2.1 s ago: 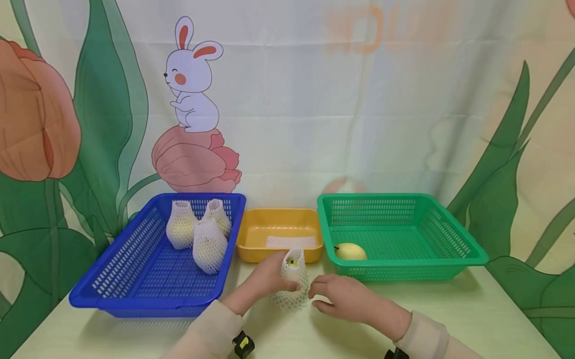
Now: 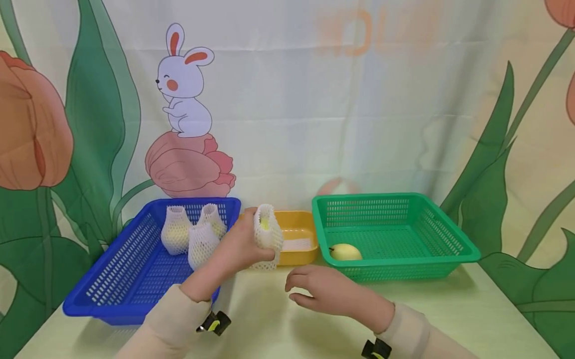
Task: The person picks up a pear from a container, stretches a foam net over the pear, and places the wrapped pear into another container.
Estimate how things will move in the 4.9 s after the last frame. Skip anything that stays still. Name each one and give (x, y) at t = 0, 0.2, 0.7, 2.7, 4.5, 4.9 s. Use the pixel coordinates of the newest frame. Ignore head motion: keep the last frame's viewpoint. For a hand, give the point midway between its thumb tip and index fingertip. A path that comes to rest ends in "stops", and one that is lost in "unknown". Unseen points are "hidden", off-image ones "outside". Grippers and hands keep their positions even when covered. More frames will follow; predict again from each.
yellow pear in white foam net: (267, 236) (255, 229) (219, 212) (169, 251) (170, 261) (170, 261)
left hand: (263, 227) (251, 218) (219, 204) (175, 236) unknown
right hand: (282, 282) (274, 281) (248, 280) (205, 293) (210, 291) (233, 267)

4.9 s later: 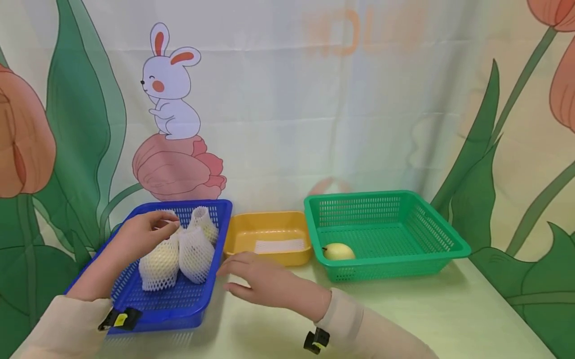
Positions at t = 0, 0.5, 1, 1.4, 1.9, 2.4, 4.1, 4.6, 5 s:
left hand: (184, 219) (218, 228) (248, 237) (274, 248) (300, 254) (319, 259) stops
right hand: (223, 270) (266, 237) (294, 225) (308, 224) (318, 230) (323, 231) (320, 244) unknown

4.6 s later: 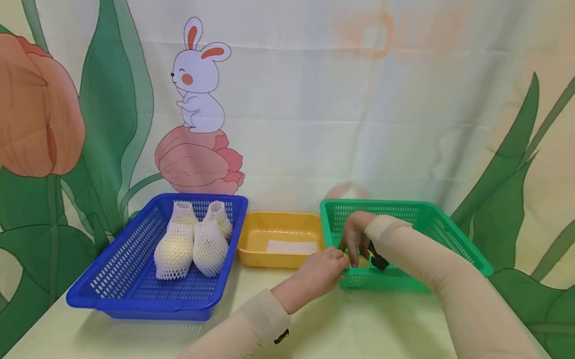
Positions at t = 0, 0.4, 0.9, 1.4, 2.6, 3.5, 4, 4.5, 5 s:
yellow pear: (355, 256) (356, 254) (356, 251) (362, 240) (320, 244) (284, 281) stops
left hand: (331, 263) (332, 263) (332, 264) (332, 263) (282, 262) (242, 270) (237, 269) (237, 268) (235, 264)

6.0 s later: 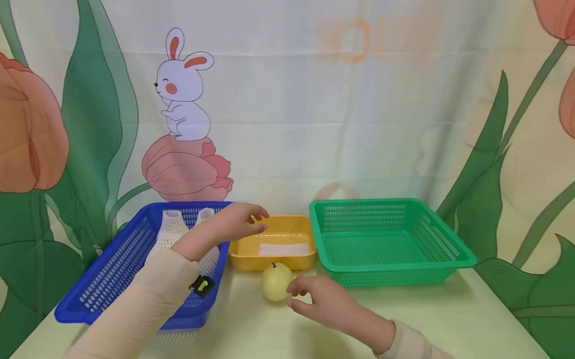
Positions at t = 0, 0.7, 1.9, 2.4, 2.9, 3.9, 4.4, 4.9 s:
white foam net sleeve: (283, 249) (283, 249) (289, 247) (281, 241) (272, 226) (284, 242) (282, 239) (282, 238)
left hand: (264, 219) (268, 231) (268, 242) (263, 231) (253, 219) (269, 246) (277, 247) (278, 243)
right hand: (282, 285) (278, 298) (277, 302) (285, 290) (286, 272) (280, 247) stops

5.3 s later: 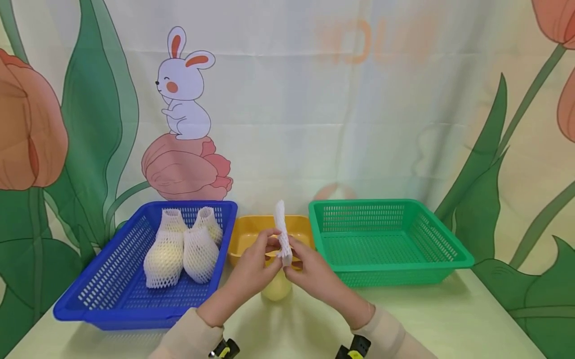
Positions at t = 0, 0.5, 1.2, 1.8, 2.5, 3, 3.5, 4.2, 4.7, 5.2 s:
white foam net sleeve: (283, 234) (283, 236) (282, 243) (279, 250) (279, 261) (280, 269) (280, 269) (280, 274) stops
left hand: (277, 239) (278, 243) (265, 237) (265, 253) (259, 263) unknown
right hand: (275, 241) (279, 240) (285, 241) (289, 245) (283, 261) (287, 265) (285, 266) (283, 266) stops

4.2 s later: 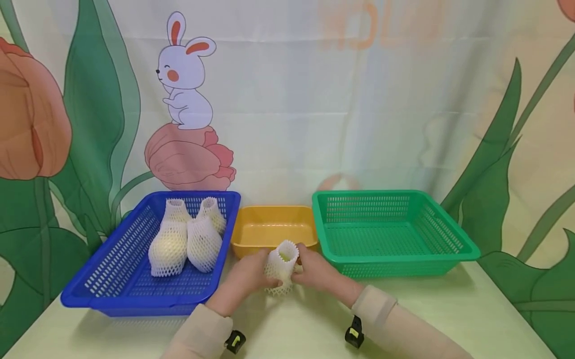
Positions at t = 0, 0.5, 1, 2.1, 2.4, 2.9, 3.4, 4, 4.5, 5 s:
yellow pear: (280, 272) (280, 271) (280, 270) (285, 270) (283, 266) (281, 252) (247, 239) (201, 233) (192, 242) (194, 253)
white foam net sleeve: (282, 265) (280, 264) (279, 263) (284, 263) (282, 259) (279, 245) (245, 232) (199, 226) (193, 236) (195, 247)
left hand: (271, 259) (271, 265) (272, 265) (278, 257) (276, 251) (272, 240) (243, 227) (204, 220) (199, 235) (202, 245)
right hand: (285, 257) (281, 257) (281, 258) (292, 266) (291, 262) (293, 243) (283, 241) (241, 248) (212, 270) (202, 287)

